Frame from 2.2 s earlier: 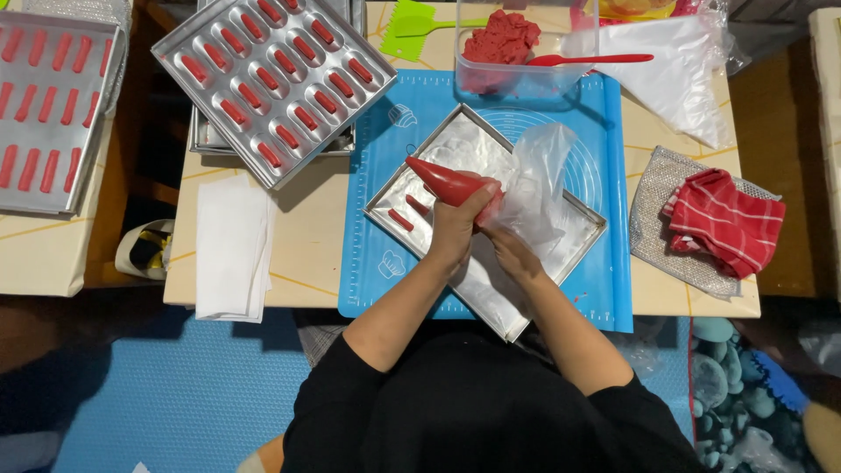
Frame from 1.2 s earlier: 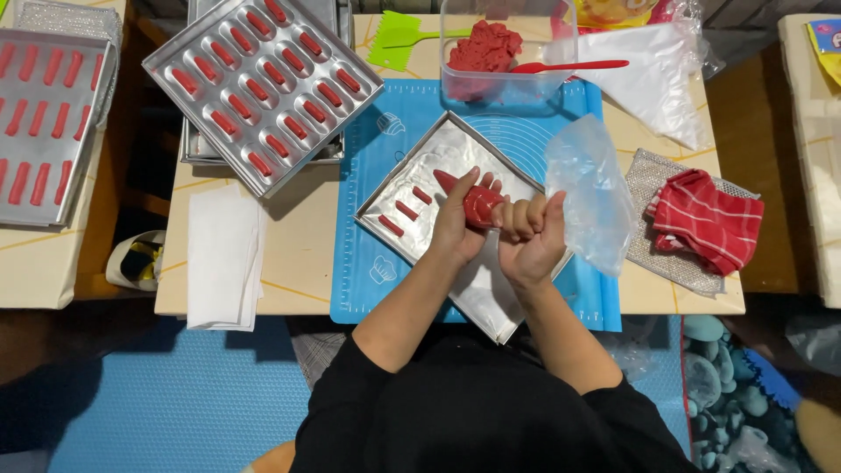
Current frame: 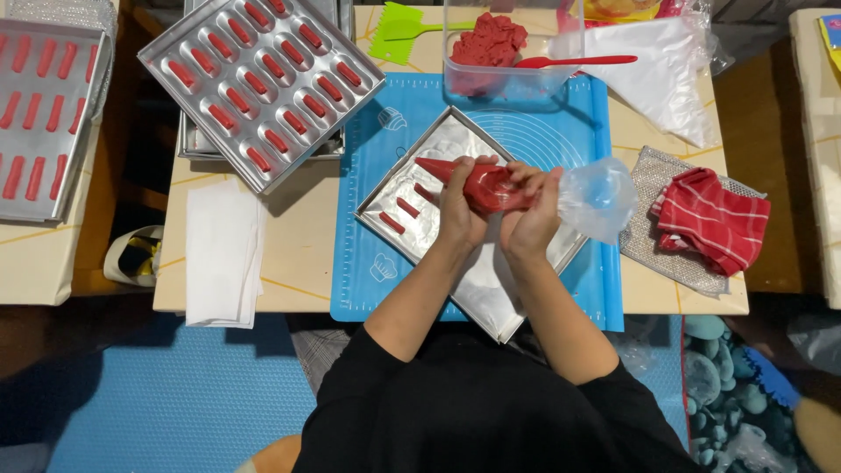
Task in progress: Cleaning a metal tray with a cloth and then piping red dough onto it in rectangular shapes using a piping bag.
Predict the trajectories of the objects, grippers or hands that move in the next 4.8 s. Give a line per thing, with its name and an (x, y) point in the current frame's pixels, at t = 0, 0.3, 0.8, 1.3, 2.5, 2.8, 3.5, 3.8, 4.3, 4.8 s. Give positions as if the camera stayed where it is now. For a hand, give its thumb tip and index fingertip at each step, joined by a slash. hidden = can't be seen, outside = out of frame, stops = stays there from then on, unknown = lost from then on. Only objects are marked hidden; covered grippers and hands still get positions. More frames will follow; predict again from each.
piping bag of red dough: (497, 189) (496, 196) (490, 197) (483, 192) (482, 196) (482, 197) (486, 201) (489, 202) (491, 206) (494, 209)
left hand: (472, 160)/(471, 161) (487, 157)/(491, 166) (484, 162)/(485, 172) (479, 161)/(480, 169) (478, 169)/(476, 181) (475, 166)/(475, 182) (476, 169)/(480, 186) (477, 172)/(481, 188) (479, 175)/(484, 191) (481, 180)/(486, 196)
right hand: (560, 171)/(529, 199) (577, 175)/(544, 213) (550, 179)/(529, 223) (540, 160)/(528, 204) (542, 160)/(529, 203) (543, 161)/(531, 204) (548, 165)/(535, 208) (552, 168)/(538, 211) (556, 172)/(542, 215) (561, 177)/(545, 219)

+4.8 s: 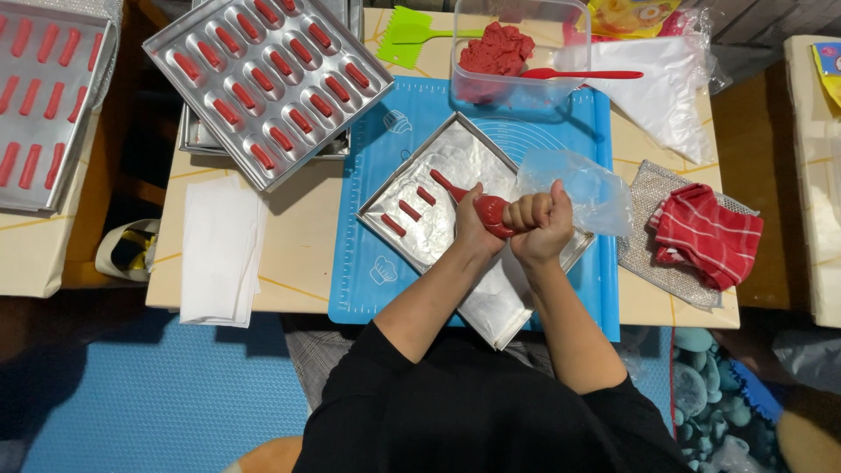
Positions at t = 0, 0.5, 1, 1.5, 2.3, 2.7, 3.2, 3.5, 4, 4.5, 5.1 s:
piping bag of red dough: (495, 214) (494, 212) (512, 217) (509, 179) (501, 183) (500, 184) (503, 186) (506, 187) (510, 191) (512, 194) (514, 197)
left hand: (482, 186)/(487, 201) (480, 187)/(490, 205) (505, 178)/(506, 195) (506, 141)/(512, 155) (487, 147)/(492, 164) (487, 151)/(493, 167) (488, 150)/(496, 169) (489, 152)/(496, 173) (492, 156)/(500, 178) (496, 160)/(504, 181) (498, 163)/(504, 183)
right hand: (563, 185)/(546, 226) (553, 176)/(539, 220) (593, 201)/(567, 240) (579, 153)/(557, 194) (565, 153)/(549, 193) (567, 154)/(550, 194) (571, 157)/(553, 196) (575, 159)/(557, 199) (579, 165)/(562, 204) (584, 170)/(564, 207) (587, 174)/(567, 212)

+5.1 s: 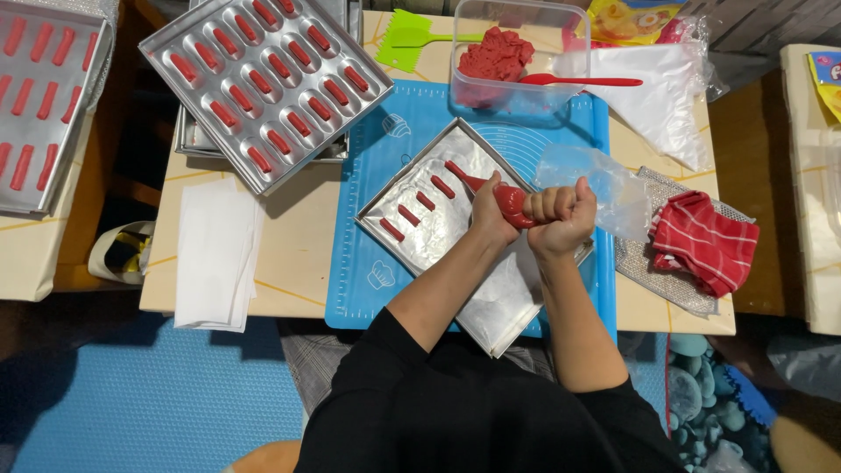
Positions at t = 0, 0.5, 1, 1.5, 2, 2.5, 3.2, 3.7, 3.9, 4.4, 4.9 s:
piping bag of red dough: (514, 205) (515, 208) (515, 208) (522, 213) (522, 216) (528, 226) (521, 188) (519, 190) (519, 191) (524, 197) (527, 204)
left hand: (498, 170)/(504, 190) (499, 174)/(506, 193) (507, 177)/(513, 191) (519, 178)/(524, 192) (523, 185)/(526, 196) (529, 194)/(530, 208) (513, 148)/(519, 163) (506, 150)/(512, 170) (505, 153)/(514, 173) (511, 156)/(516, 178) (515, 164)/(520, 184)
right hand: (587, 183)/(567, 220) (589, 188)/(569, 224) (586, 186)/(564, 225) (603, 203)/(574, 237) (595, 205)/(570, 239) (596, 230)/(566, 257) (590, 168)/(567, 206) (588, 171)/(566, 209) (589, 171)/(568, 210) (597, 179)/(573, 216) (603, 188)/(578, 225)

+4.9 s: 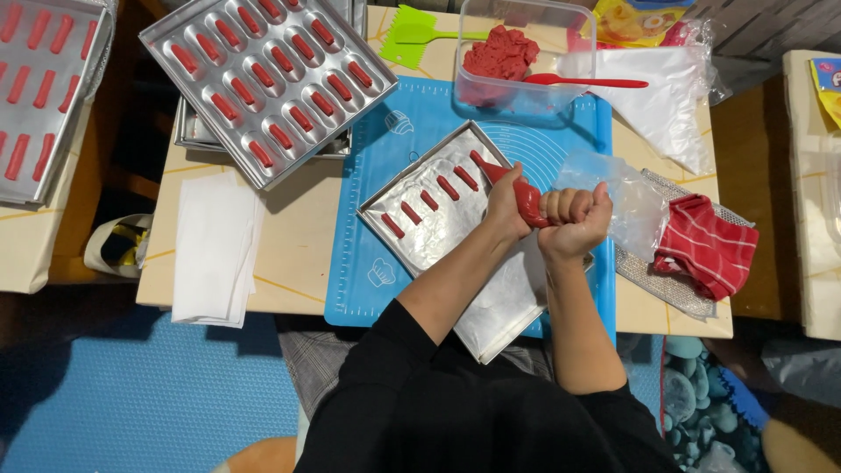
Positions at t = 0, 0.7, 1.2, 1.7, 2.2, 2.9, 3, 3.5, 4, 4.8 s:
piping bag of red dough: (530, 204) (536, 212) (538, 215) (537, 216) (524, 247) (523, 245) (522, 246) (448, 262) (347, 271) (346, 273)
red spatula: (586, 81) (586, 81) (586, 81) (586, 81) (586, 81) (586, 81) (588, 79) (660, 67) (548, 178) (552, 169)
left hand: (518, 163)/(523, 183) (523, 172)/(525, 192) (525, 176)/(526, 196) (532, 183)/(534, 197) (534, 210)/(523, 217) (532, 207)/(532, 215) (533, 209)/(533, 216) (478, 236)/(469, 239) (371, 254)/(356, 267) (371, 256)/(356, 267)
right hand: (607, 189)/(580, 225) (612, 200)/(587, 235) (615, 206)/(590, 241) (611, 211)/(582, 248) (582, 267)/(585, 246) (590, 114)/(620, 93) (588, 86)/(626, 67) (674, 62)/(674, 60) (548, 178)/(556, 171) (554, 168)/(563, 164)

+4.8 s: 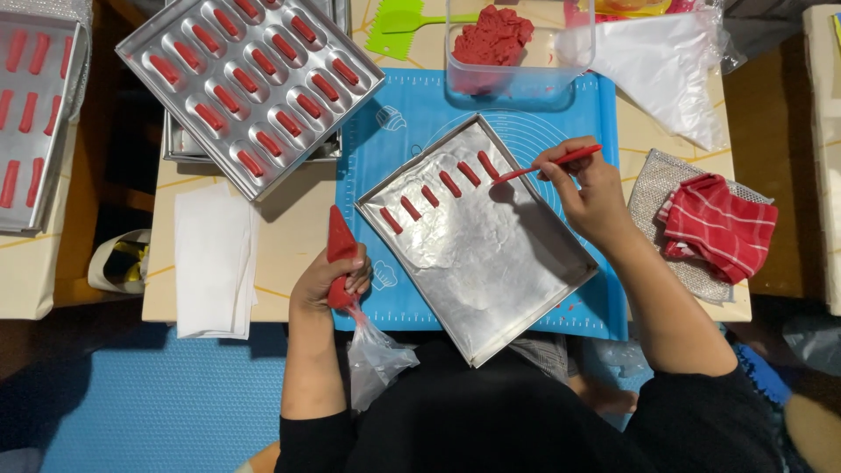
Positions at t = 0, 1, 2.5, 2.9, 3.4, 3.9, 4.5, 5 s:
red spatula: (547, 164) (582, 19) (525, 151) (513, 171) (534, 162) (537, 133) (520, 133) (495, 166)
left hand: (367, 263)/(353, 274) (366, 265)/(351, 272) (370, 264)/(355, 274) (371, 265)/(356, 275) (370, 265)/(356, 275) (368, 262)/(360, 271) (376, 261)/(396, 237) (374, 258)/(394, 235)
right hand: (549, 162)/(558, 158) (606, 4)/(605, 3) (529, 146)/(533, 140) (515, 166)/(522, 161) (541, 153)/(544, 150) (546, 125)/(553, 124) (526, 118)/(529, 115) (498, 161)/(500, 157)

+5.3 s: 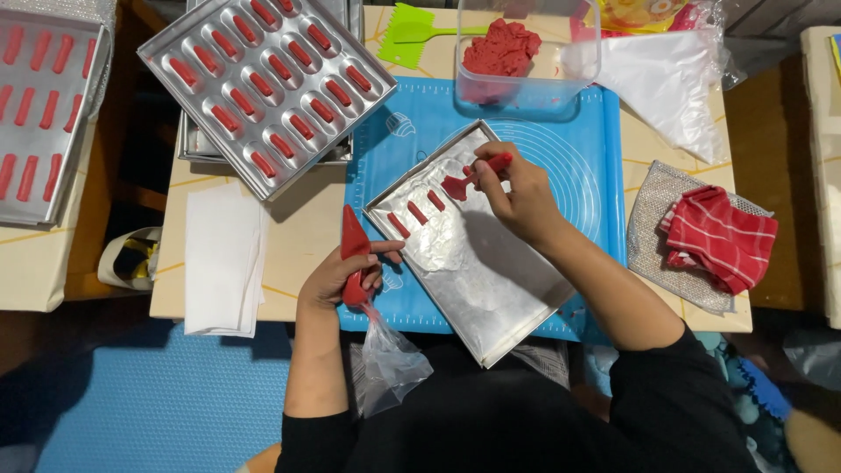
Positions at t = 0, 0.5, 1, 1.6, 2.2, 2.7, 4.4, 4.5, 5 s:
piping bag of red dough: (355, 279) (354, 279) (354, 279) (355, 280) (354, 281) (354, 283) (459, 228) (471, 230) (485, 228)
red spatula: (477, 175) (509, 172) (498, 177) (512, 168) (525, 166) (620, 84) (568, 70) stops
left hand: (380, 260)/(401, 239) (379, 261)/(400, 241) (378, 263)/(399, 243) (379, 264)/(401, 246) (379, 264)/(399, 245) (380, 266)/(401, 253) (460, 188)/(451, 173) (488, 199)/(473, 180) (519, 224)/(500, 206)
right hand: (482, 163)/(481, 158) (518, 163)/(521, 157) (499, 173)/(505, 166) (517, 160)/(521, 155) (530, 162)/(535, 162) (646, 78)/(656, 75) (477, 250)/(484, 245) (490, 237)/(484, 249) (520, 233)/(505, 216)

